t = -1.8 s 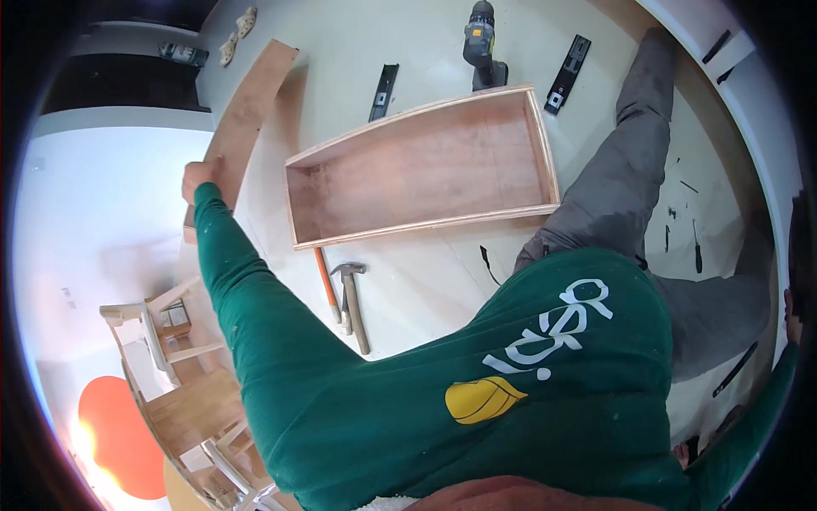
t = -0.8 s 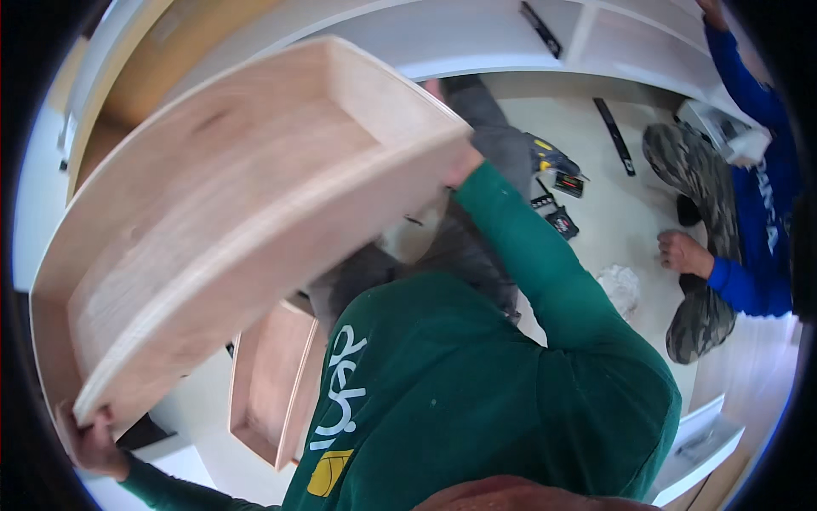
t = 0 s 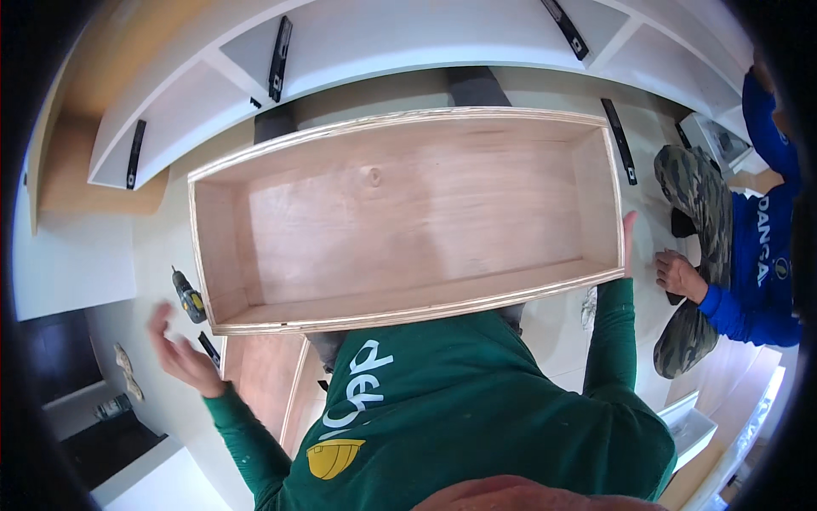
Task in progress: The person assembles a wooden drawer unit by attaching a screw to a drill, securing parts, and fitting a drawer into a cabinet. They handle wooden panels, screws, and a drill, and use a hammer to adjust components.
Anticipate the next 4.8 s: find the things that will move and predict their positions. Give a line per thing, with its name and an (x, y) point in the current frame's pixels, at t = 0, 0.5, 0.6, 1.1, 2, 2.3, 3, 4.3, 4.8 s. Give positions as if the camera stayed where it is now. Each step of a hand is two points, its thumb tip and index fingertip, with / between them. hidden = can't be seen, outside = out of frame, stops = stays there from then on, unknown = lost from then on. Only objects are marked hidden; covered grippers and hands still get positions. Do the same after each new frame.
long plywood drawer: (406, 220) (456, 151) (465, 130) (454, 96) (461, 91) (435, 150) (384, 203) (458, 113) (448, 98)
left hand: (193, 328)/(172, 302) (211, 251)/(218, 235) (207, 226)/(213, 212) (196, 203)/(202, 194) (194, 206)/(201, 192) (188, 247)/(185, 236) (203, 241)/(203, 231) (191, 191)/(190, 176) (190, 193)/(190, 180)
right hand: (629, 212)/(592, 201) (627, 156)/(595, 146) (631, 138)/(595, 127) (620, 106)/(589, 92) (629, 99)/(591, 86) (600, 162)/(572, 135) (582, 64)/(583, 46) (583, 98)/(566, 88) (578, 82)/(562, 73)

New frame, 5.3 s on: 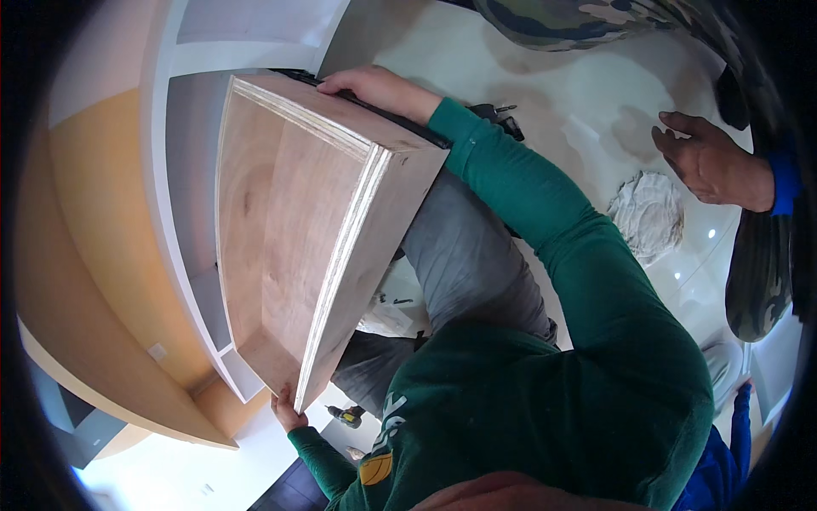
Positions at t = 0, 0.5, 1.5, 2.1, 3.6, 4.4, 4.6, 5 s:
long plywood drawer: (306, 230) (313, 227) (271, 332) (274, 321) (261, 293) (262, 261) (257, 257) (262, 265)
left hand: (284, 389)/(280, 378) (285, 379)/(282, 371) (284, 372)/(293, 370) (287, 360)/(294, 357) (257, 322)/(268, 317) (305, 333)/(308, 326) stops
right hand: (324, 86)/(316, 95) (380, 63)/(364, 68) (348, 312)/(335, 300) (343, 294)/(330, 280) (301, 261)/(289, 249) (281, 264)/(260, 252) (274, 259)/(252, 246) (287, 268)/(261, 257)

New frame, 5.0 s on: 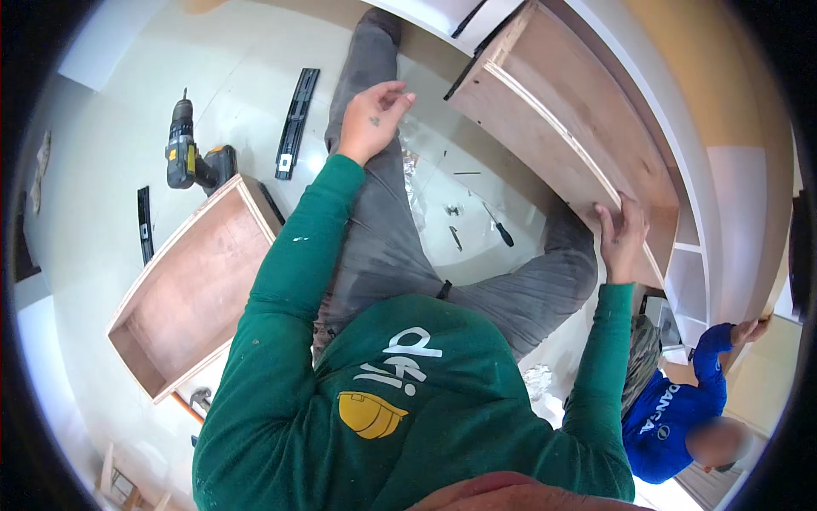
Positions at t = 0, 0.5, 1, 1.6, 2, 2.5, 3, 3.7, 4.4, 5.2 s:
long plywood drawer: (581, 134) (602, 117) (602, 126) (587, 129) (595, 126) (602, 134) (617, 142) (601, 117) (601, 114) (610, 126)
left hand: (412, 98)/(403, 89) (410, 101)/(401, 94) (413, 109)/(403, 99) (402, 107)/(399, 97) (404, 106)/(399, 95) (397, 94)/(392, 84) (428, 93)/(423, 82) (447, 128)/(442, 121) (456, 148)/(448, 136) (535, 79)/(486, 33)
right hand: (602, 205)/(622, 192) (613, 154)/(629, 142) (608, 165)/(627, 153) (605, 175)/(624, 161) (610, 146)/(627, 130) (603, 154)/(626, 143) (606, 138)/(631, 128) (602, 128)/(625, 117) (590, 111)/(617, 98) (588, 112)/(608, 102)

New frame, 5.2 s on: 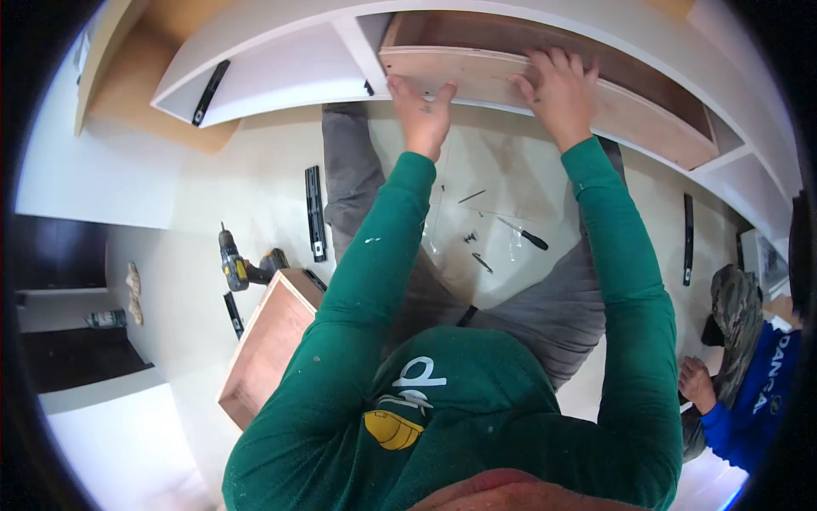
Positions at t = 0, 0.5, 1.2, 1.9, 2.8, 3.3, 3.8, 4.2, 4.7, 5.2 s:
long plywood drawer: (549, 74) (560, 83) (541, 60) (538, 65) (548, 62) (548, 58) (548, 57) (553, 61) (556, 84) (549, 79)
left hand: (450, 84)/(393, 75) (395, 101)/(351, 98) (391, 22)/(359, 24) (391, 19)/(371, 16) (391, 19)/(366, 20) (389, 19)/(365, 18) (395, 17)/(368, 15) (392, 16)/(373, 14) (375, 23)/(365, 24) (371, 26)/(359, 27)
right hand: (518, 78)/(528, 52) (536, 191)/(538, 170) (571, 80)/(588, 64) (569, 81)/(585, 61) (571, 88)/(588, 66) (564, 86)/(585, 66) (567, 86)/(590, 68) (565, 84)/(586, 66) (519, 78)/(548, 66) (513, 80)/(539, 63)

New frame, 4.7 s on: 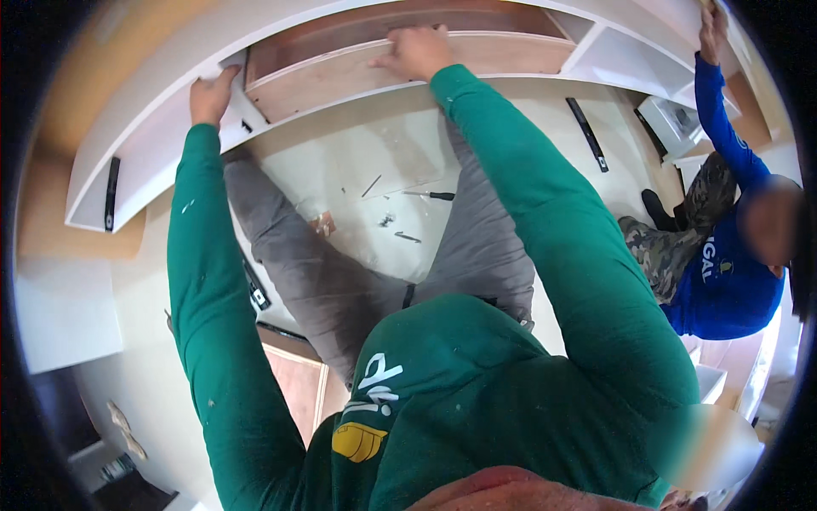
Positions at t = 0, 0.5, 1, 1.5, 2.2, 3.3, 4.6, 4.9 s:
long plywood drawer: (402, 54) (395, 53) (407, 54) (410, 50) (425, 62) (392, 47) (377, 59) (381, 59)
left hand: (232, 68)/(224, 74) (229, 72)/(220, 78) (242, 81)/(211, 91) (303, 88)/(263, 91) (310, 105)/(265, 110) (375, 101)/(360, 68) (403, 163)/(388, 135) (396, 163)/(379, 136)
right hand: (367, 63)/(390, 42) (362, 66)/(382, 43) (381, 60)/(405, 35) (467, 42)/(503, 44) (481, 64)/(517, 63) (494, 46)/(515, 20) (435, 64)/(445, 45) (433, 60)/(443, 39)

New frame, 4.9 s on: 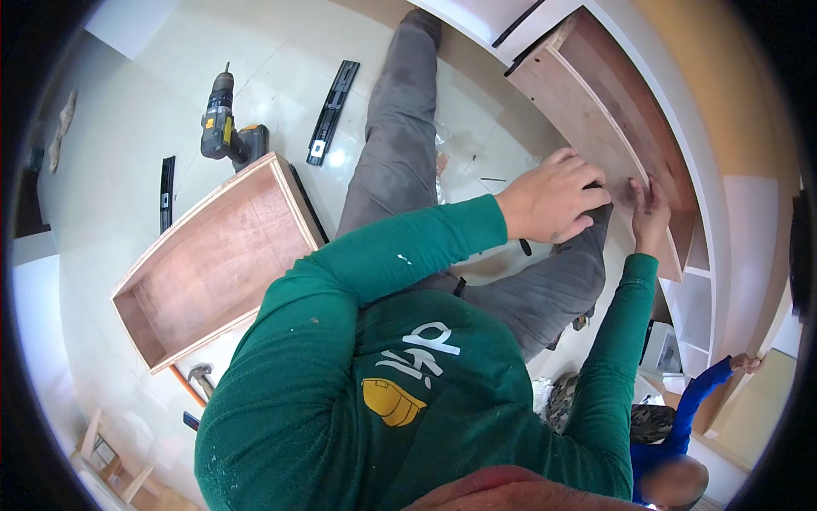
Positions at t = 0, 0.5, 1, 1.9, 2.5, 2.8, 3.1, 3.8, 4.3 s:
long plywood drawer: (610, 134) (601, 163) (604, 178) (611, 195) (607, 195) (607, 194) (606, 198) (601, 183) (595, 180)
left hand: (585, 224)/(603, 202) (518, 135)/(508, 114) (542, 48)/(528, 75) (521, 26)/(507, 48) (502, 19)/(503, 48) (513, 22)/(508, 45) (510, 26)/(502, 44) (523, 33)/(504, 49) (478, 16)/(473, 41)
right hand: (635, 181)/(650, 178) (620, 223)/(637, 221) (691, 309)/(683, 306) (662, 284)/(652, 272) (653, 284)/(646, 273) (658, 278)/(650, 268) (659, 282)/(649, 272) (650, 294)/(644, 282) (657, 283)/(651, 272)

